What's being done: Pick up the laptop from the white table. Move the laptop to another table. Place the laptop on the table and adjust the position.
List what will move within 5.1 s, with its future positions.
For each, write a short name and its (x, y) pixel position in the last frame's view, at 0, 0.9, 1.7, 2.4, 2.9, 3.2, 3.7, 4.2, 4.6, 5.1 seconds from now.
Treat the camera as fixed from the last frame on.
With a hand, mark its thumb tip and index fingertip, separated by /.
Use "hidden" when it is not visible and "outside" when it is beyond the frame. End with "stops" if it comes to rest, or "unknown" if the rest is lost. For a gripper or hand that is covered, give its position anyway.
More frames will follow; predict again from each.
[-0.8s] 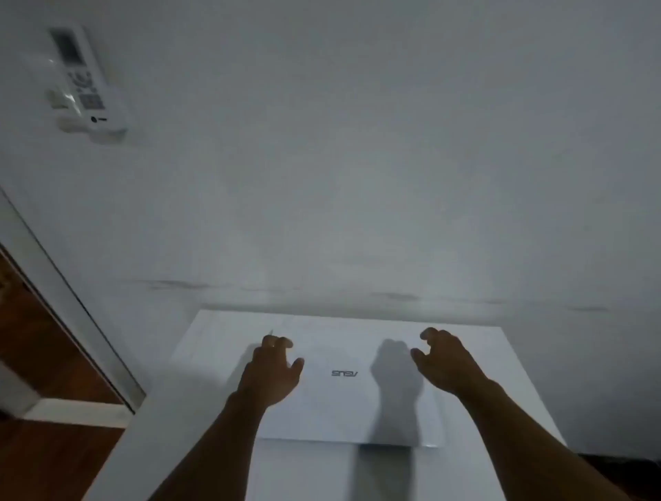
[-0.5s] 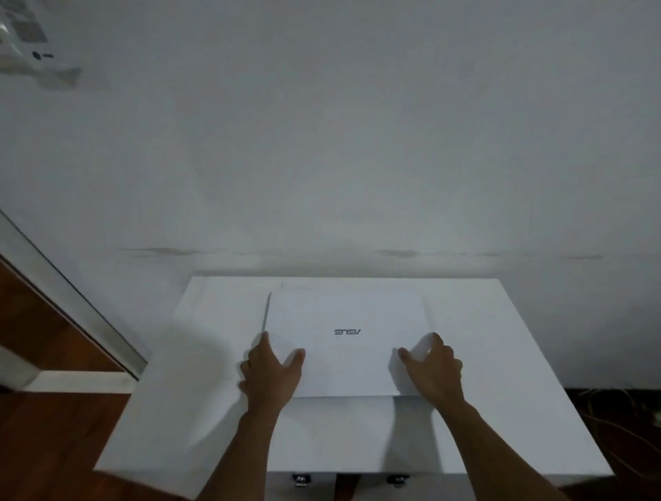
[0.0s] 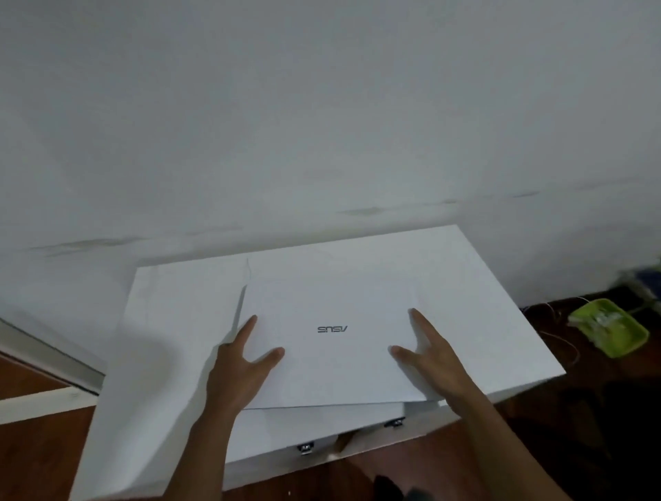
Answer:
white ASUS laptop: (334, 341) outside hidden hidden hidden hidden hidden hidden hidden hidden
left hand: (282, 348)/(253, 316) outside unknown
right hand: (390, 345)/(412, 309) outside unknown

